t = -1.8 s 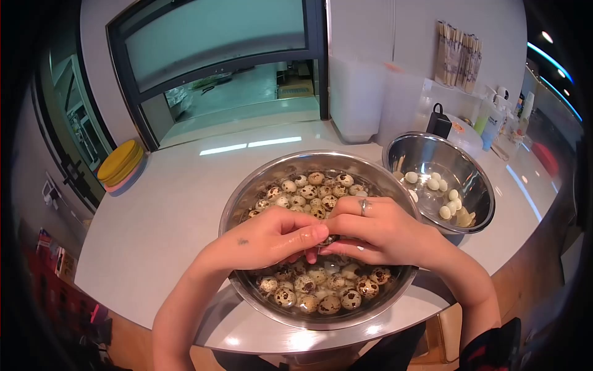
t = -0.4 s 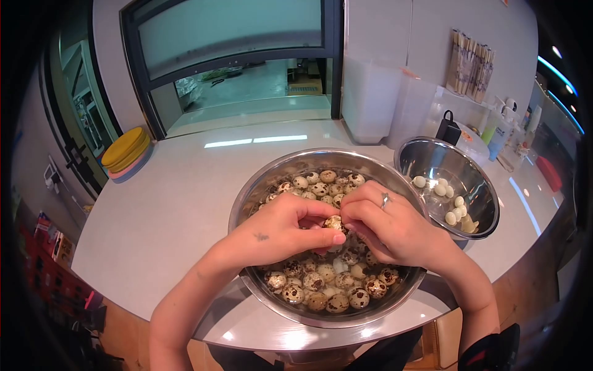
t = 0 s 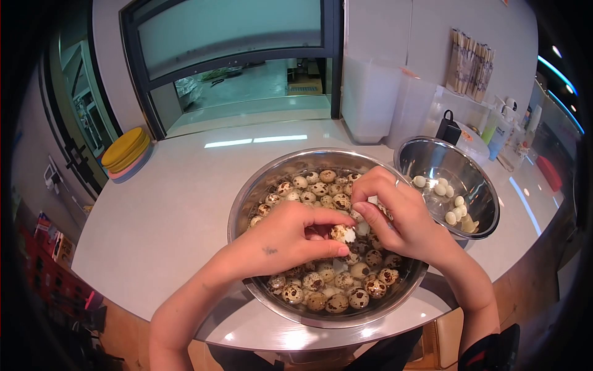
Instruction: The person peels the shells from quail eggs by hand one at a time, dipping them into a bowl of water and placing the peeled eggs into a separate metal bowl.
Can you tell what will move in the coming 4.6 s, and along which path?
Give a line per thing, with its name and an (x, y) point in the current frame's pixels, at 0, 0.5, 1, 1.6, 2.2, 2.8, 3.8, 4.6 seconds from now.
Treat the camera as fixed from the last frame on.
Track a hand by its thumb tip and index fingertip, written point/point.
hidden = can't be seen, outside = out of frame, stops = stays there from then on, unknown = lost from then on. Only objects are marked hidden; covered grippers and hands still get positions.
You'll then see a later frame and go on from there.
quail egg: (343, 235) (334, 213) (336, 216) (338, 211) (337, 221) (337, 226) stops
left hand: (344, 252)/(347, 227) (341, 229)/(343, 207) (338, 223)/(346, 204) (334, 219)/(343, 199) (335, 228)/(341, 207) (343, 231)/(343, 214) (343, 234)/(349, 207) (339, 234)/(344, 213)
right hand: (359, 213)/(362, 204) (353, 229)/(351, 216) (359, 222)/(344, 207) (360, 208)/(364, 198) (353, 226)/(352, 212) (349, 225)/(349, 215) (357, 214)/(361, 201) (353, 225)/(356, 210)

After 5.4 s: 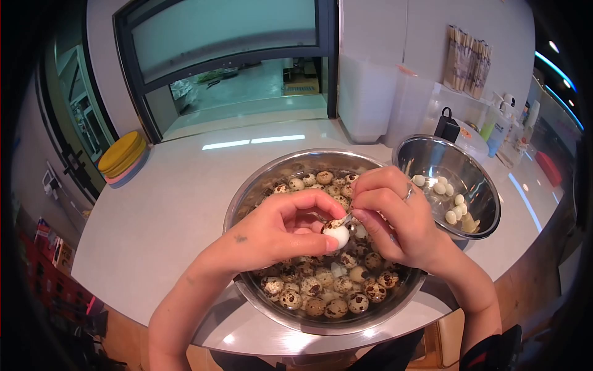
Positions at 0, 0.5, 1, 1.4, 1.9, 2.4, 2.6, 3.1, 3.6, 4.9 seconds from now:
quail egg: (335, 234) (328, 215) (326, 215) (320, 207) (334, 238) (333, 234) (328, 221) (322, 220) (313, 216) hidden
left hand: (339, 243)/(342, 218) (330, 231)/(329, 201) (330, 238)/(336, 197) (327, 226)/(337, 184) (343, 248)/(350, 208) (343, 246)/(352, 222) (338, 234)/(352, 209) (331, 213)/(340, 205) (325, 218)/(330, 214) (331, 266)/(313, 270)
right hand: (354, 218)/(360, 207) (375, 190)/(381, 182) (399, 166)/(398, 164) (369, 189)/(369, 179) (346, 237)/(341, 224) (354, 215)/(359, 206) (362, 205)/(371, 195) (377, 193)/(384, 185) (373, 184)/(376, 174) (351, 245)/(354, 237)

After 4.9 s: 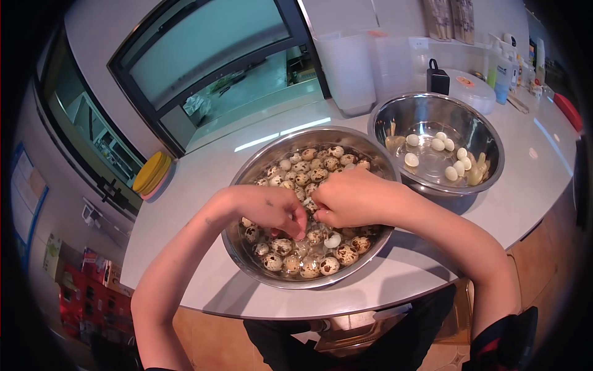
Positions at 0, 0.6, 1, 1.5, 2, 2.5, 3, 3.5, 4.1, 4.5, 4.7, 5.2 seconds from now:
quail egg: hidden (393, 139) (428, 158) stops
quail egg: hidden hidden (307, 212) (290, 192) (295, 202) (280, 184) (273, 172) (283, 184) (287, 190) (290, 196) stops
left hand: (305, 232)/(291, 236) (398, 122)/(397, 126) (318, 155)/(324, 152) (294, 203)/(306, 184) (295, 218)/(306, 197) (283, 199)/(296, 177) (271, 182)/(286, 161) (286, 198)/(297, 175) (285, 203)/(299, 177) (288, 205)/(293, 181) (286, 204)/(290, 180) (283, 208)/(286, 176)
right hand: (326, 211)/(332, 204) (333, 221)/(332, 212) (316, 221)/(312, 207) (302, 196)/(294, 185) (299, 195)/(297, 189) (297, 190)/(286, 179) (306, 180)/(295, 169) (298, 192)/(290, 179) (308, 171)/(297, 162) (299, 192)/(293, 182) (306, 172)/(303, 164) (303, 181)/(293, 171)

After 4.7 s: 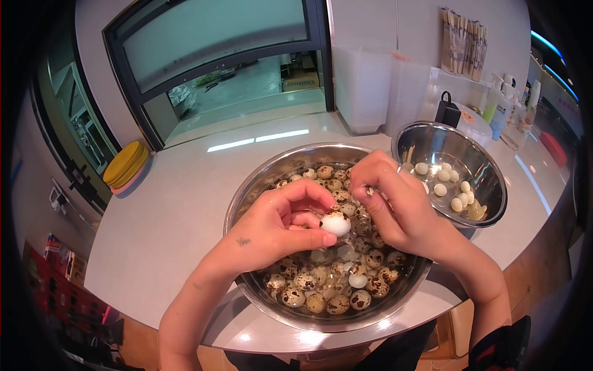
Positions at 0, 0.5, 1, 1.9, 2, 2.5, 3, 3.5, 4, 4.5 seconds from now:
quail egg: (335, 224) (335, 227) (330, 216) (336, 228) (338, 229) (326, 211) (332, 226) (337, 223) (340, 228) (343, 231)
left hand: (335, 237)/(333, 206) (329, 241)/(330, 200) (325, 231)/(326, 194) (341, 235)/(333, 211) (340, 238)/(332, 214) (327, 221)/(324, 190) (334, 238)/(325, 203) (337, 239)/(334, 196) (338, 243)/(335, 206) (341, 244)/(339, 209)
right hand: (359, 199)/(360, 191) (354, 210)/(348, 198) (351, 220)/(344, 201) (348, 224)/(343, 214) (347, 222)/(347, 212) (345, 223)/(347, 200) (347, 226)/(349, 212) (354, 207)/(358, 193) (347, 220)/(352, 209) (350, 216)/(354, 210)

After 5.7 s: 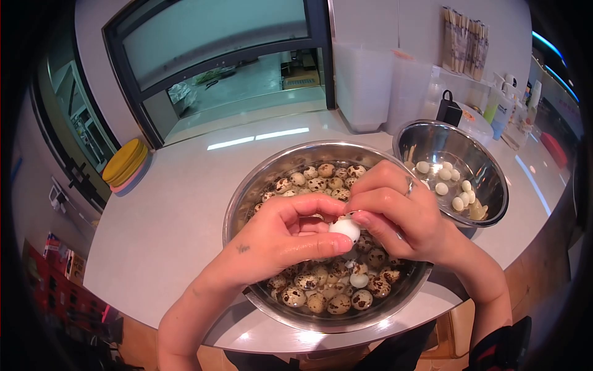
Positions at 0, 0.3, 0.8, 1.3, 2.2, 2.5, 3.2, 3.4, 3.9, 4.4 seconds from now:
quail egg: (345, 231) (338, 222) (343, 229) (340, 234) (343, 233) (338, 221) (328, 227) (325, 228) (335, 221) (333, 217)
left hand: (345, 239)/(352, 214) (344, 243)/(343, 192) (345, 247)/(346, 210) (348, 249)/(350, 216) (347, 255)/(350, 214) (340, 243)/(338, 195) (308, 228)/(308, 185) (317, 232)/(316, 182) (334, 239)/(337, 193) (329, 210)/(338, 196)
right hand: (353, 220)/(352, 206) (358, 208)/(355, 189) (349, 224)/(354, 211) (353, 233)/(351, 218) (357, 211)/(366, 202) (351, 224)/(350, 201) (341, 231)/(346, 209) (346, 238)/(342, 198) (357, 203)/(362, 188) (359, 228)/(346, 217)

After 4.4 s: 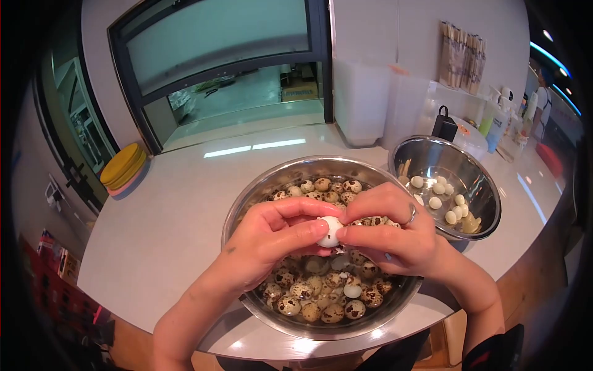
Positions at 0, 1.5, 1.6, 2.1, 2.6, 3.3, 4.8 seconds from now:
quail egg: (329, 231) (326, 234) (327, 236) (334, 256) (342, 256) (336, 248) (328, 240)
left hand: (326, 224)/(334, 211) (325, 220)/(334, 208) (324, 219)/(338, 209) (330, 234)/(349, 234) (340, 255)/(347, 239) (341, 260)/(342, 240) (339, 258)/(341, 223)
right hand: (353, 242)/(341, 232) (340, 250)/(336, 227) (343, 245)/(337, 222) (348, 246)/(340, 230) (346, 234)/(348, 225) (344, 245)/(344, 234) (350, 236)/(348, 220)

